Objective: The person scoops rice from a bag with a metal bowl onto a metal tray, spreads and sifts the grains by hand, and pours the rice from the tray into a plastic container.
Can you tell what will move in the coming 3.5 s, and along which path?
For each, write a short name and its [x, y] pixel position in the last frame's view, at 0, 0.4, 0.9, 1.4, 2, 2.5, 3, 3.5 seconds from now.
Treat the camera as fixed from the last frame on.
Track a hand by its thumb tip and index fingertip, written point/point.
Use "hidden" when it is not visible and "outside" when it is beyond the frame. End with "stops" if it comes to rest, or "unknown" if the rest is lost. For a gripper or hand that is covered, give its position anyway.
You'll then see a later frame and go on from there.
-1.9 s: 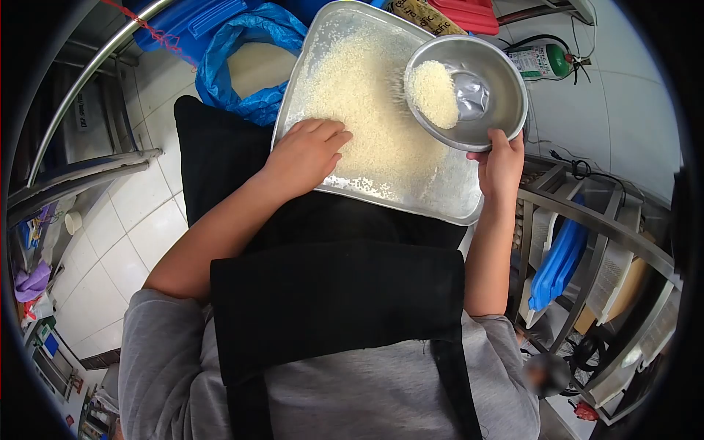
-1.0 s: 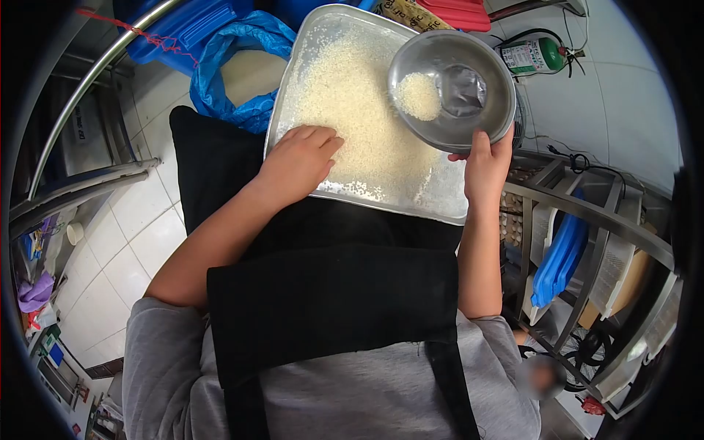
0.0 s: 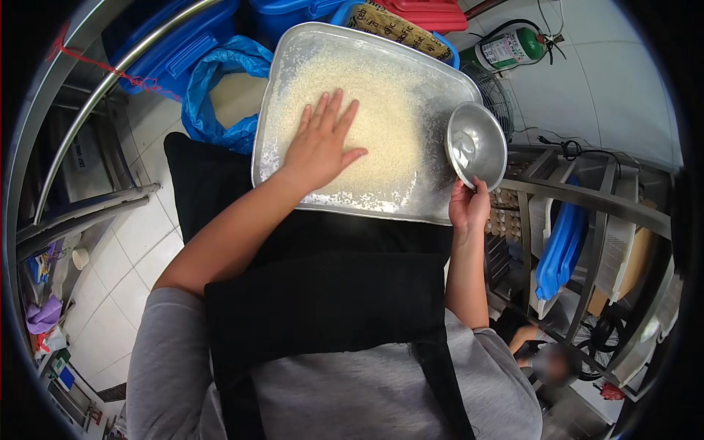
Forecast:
round metal bowl: [476, 146] [466, 138] [363, 88] [358, 45] outside outside outside outside
left hand: [363, 147]/[357, 101] [382, 194]/[397, 169] [321, 93]/[318, 83] outside outside outside outside outside
right hand: [475, 176]/[473, 169] [466, 172]/[463, 164] [383, 140]/[389, 118] [377, 107]/[387, 83] [429, 97]/[443, 82] [376, 84]/[385, 63] [364, 86]/[375, 65] [301, 78]/[307, 56]

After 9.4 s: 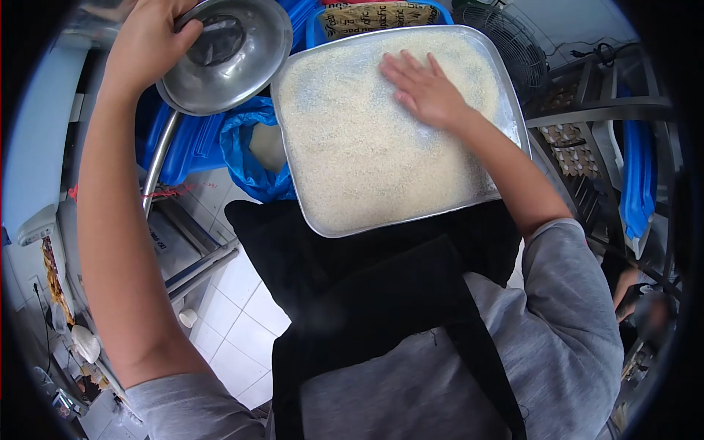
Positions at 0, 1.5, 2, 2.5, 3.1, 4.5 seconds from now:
left hand: [191, 24]/[182, 22] [186, 16]/[192, 1] [183, 17]/[192, 2] [185, 17]/[190, 9] stops
right hand: [395, 96]/[381, 69] [389, 161]/[370, 134] [446, 144]/[442, 110] [459, 106]/[474, 81] [389, 79]/[392, 50] [517, 115]/[516, 113]

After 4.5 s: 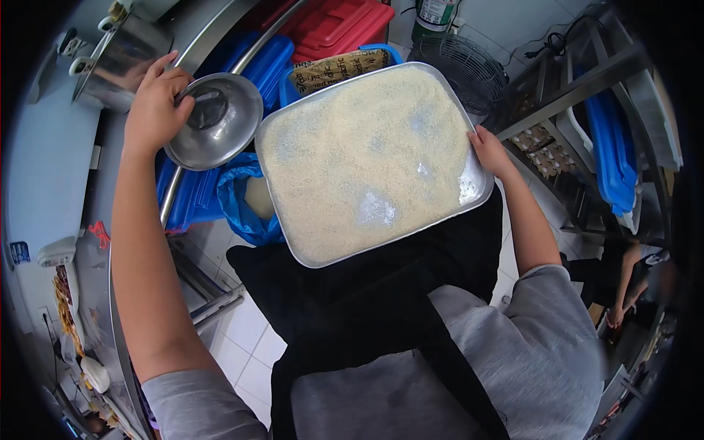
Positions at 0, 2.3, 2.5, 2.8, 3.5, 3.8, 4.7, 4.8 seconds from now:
round metal bowl: [212, 121] hidden [208, 134] [217, 129] [264, 196] [268, 198] [280, 204] [273, 202]
rectangular metal tray: [372, 163] hidden [382, 121] [363, 122] [359, 129] stops

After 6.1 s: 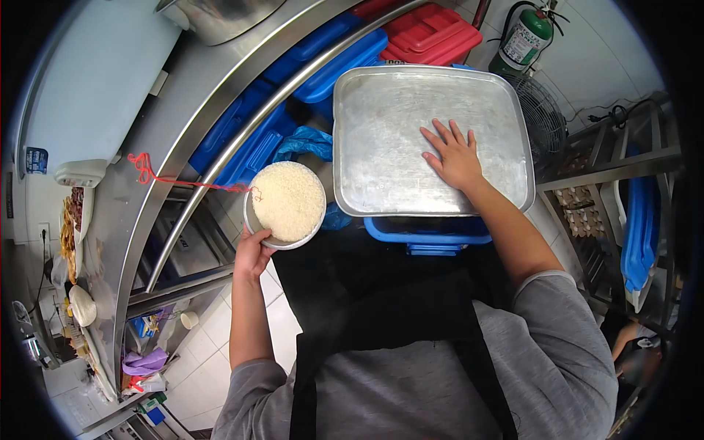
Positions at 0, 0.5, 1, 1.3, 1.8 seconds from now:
round metal bowl: [285, 206] [386, 180] [445, 153] [446, 141] [443, 133]
left hand: [269, 231]/[261, 209] [357, 202]/[347, 170] [303, 121]/[297, 89] [235, 56]/[223, 52] [247, 75]/[234, 52]

